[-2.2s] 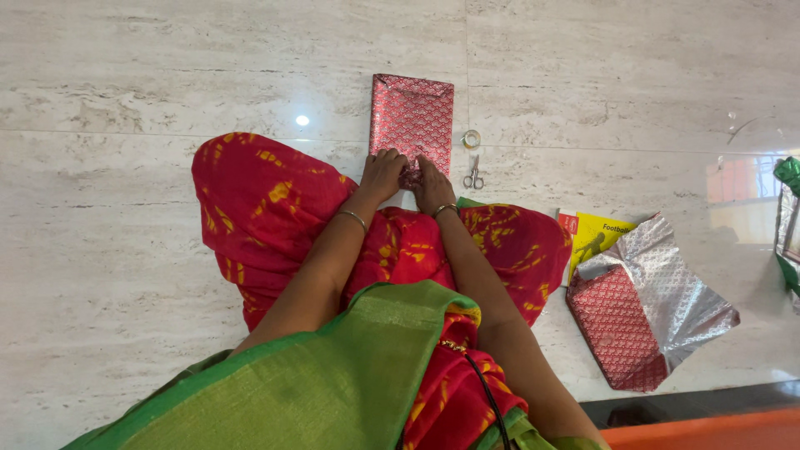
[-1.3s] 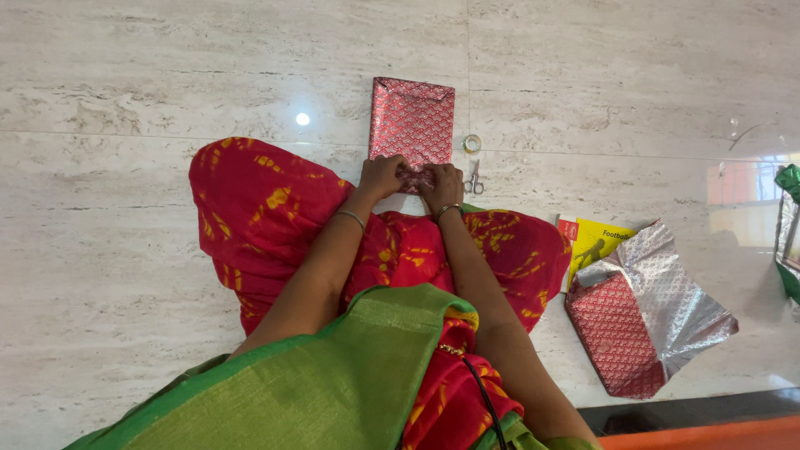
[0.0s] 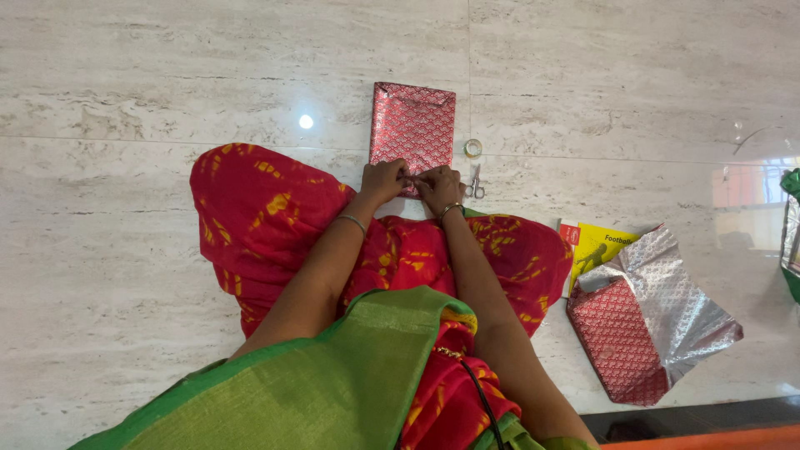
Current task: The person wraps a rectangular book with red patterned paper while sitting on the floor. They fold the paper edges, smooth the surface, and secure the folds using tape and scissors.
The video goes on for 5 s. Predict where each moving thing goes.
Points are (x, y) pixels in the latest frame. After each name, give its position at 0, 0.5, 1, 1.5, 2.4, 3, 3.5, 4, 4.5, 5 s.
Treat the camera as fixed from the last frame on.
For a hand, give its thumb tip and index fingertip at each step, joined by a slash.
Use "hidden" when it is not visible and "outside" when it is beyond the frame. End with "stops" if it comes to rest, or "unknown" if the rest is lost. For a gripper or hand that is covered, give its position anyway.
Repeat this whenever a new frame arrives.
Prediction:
left hand: (409, 183)/(404, 175) (407, 177)/(403, 171) (404, 175)/(402, 172) (406, 179)/(400, 165) (401, 193)/(401, 184) (403, 210)/(400, 179) (402, 220)/(408, 178) stops
right hand: (415, 185)/(420, 180) (417, 184)/(422, 177) (416, 183)/(422, 179) (425, 186)/(433, 156) (398, 213)/(408, 180) (403, 215)/(408, 179) (404, 215)/(419, 173) (406, 216)/(428, 173) (405, 216)/(415, 173) (404, 216)/(415, 174)

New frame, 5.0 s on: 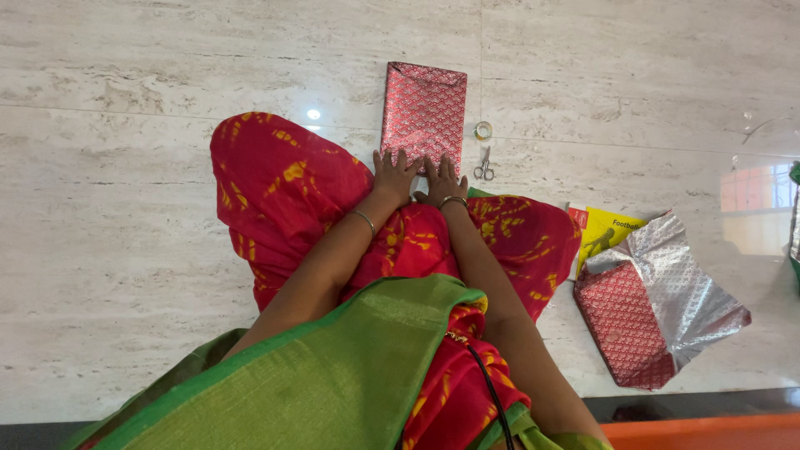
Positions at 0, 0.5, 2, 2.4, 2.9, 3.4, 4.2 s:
right hand: (416, 197)/(427, 155) (416, 198)/(425, 159) (430, 150)/(437, 149) (448, 142)/(450, 142) (490, 150)/(487, 146) (469, 163)/(467, 150) (432, 172)/(429, 156)

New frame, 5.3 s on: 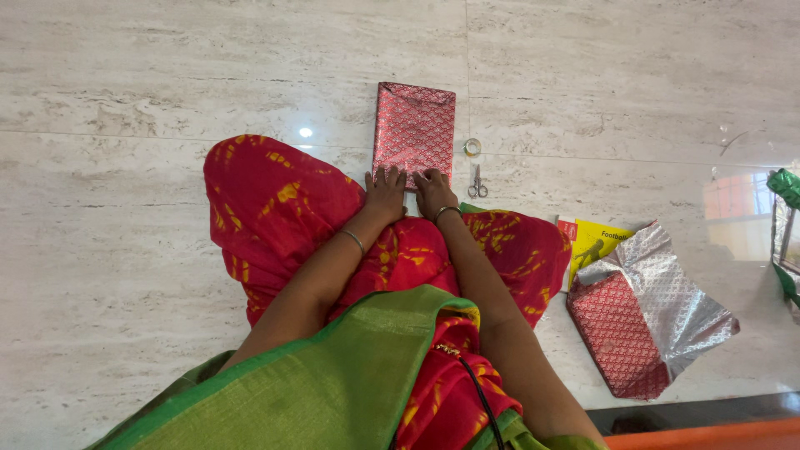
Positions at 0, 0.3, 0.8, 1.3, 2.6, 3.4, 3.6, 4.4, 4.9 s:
small yellow-green tape roll: (472, 146) (472, 146) (472, 146) (472, 146) (472, 146) (470, 145) (428, 154) (404, 169) (405, 167)
left hand: (406, 211)/(403, 171) (404, 196)/(408, 168) (404, 207)/(407, 176) (404, 210)/(410, 175) (400, 213)/(409, 180) (398, 212)/(408, 178) (399, 209)/(409, 178) (399, 170)/(401, 157) (401, 171)/(400, 161)
right hand: (419, 193)/(413, 177) (417, 191)/(412, 176) (415, 191)/(413, 176) (417, 191)/(412, 176) (462, 163)/(479, 136) (458, 151)/(482, 131) (421, 160)/(434, 144) (402, 179)/(408, 154) (404, 179)/(406, 157)

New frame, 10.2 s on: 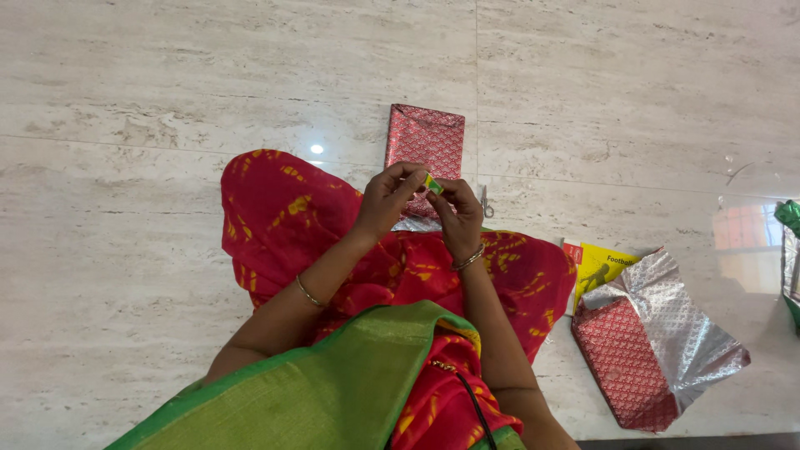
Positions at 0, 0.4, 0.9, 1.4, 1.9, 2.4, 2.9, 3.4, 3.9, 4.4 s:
small yellow-green tape roll: (432, 185) (436, 191) (442, 204) (442, 201) (441, 201) (444, 208) (449, 215) (439, 194) (426, 202) (427, 206)
left hand: (418, 175)/(427, 170) (426, 200)/(428, 173) (431, 210)/(439, 186) (437, 219)/(442, 179) (440, 224)/(442, 179) (439, 231)/(448, 191) (444, 243)/(443, 222) (425, 211)/(437, 195) (422, 195)/(436, 184) (424, 195)/(438, 188)
right hand: (430, 196)/(433, 185) (436, 206)/(440, 195) (432, 215)/(440, 209) (433, 222)/(452, 191) (439, 218)/(456, 191) (454, 208)/(460, 194) (457, 210)/(456, 195) (452, 211)/(460, 194) (433, 216)/(439, 202) (421, 227)/(433, 221)

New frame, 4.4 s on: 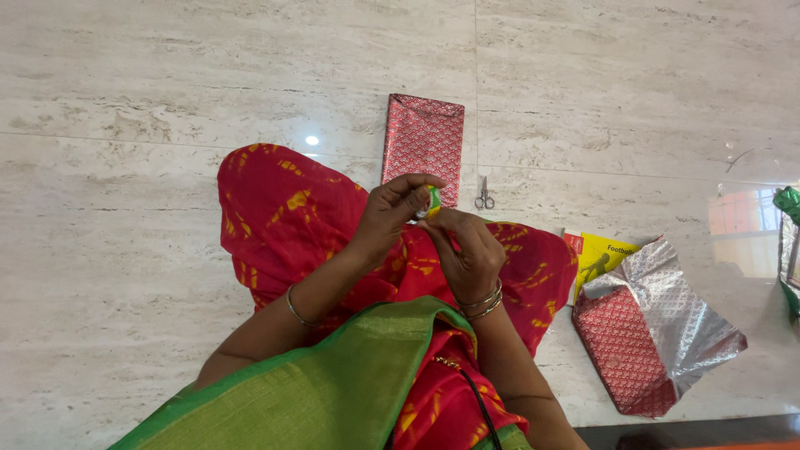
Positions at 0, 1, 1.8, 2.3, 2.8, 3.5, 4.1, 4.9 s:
small yellow-green tape roll: (429, 201) (442, 209) (427, 217) (444, 213) (443, 208) (433, 209) (433, 202) (432, 200)
left hand: (425, 191)/(439, 184) (431, 210)/(451, 189) (409, 186)/(430, 218) (433, 202)/(454, 201) (437, 198)/(455, 206) (431, 205)/(436, 204) (426, 201)/(443, 185) (429, 194)/(422, 209)
right hand: (423, 223)/(435, 216) (440, 225)/(453, 209) (421, 238)/(441, 228) (448, 225)/(466, 210) (436, 227)/(456, 202) (435, 224)/(442, 206) (436, 223)/(442, 215) (430, 221)/(442, 215)

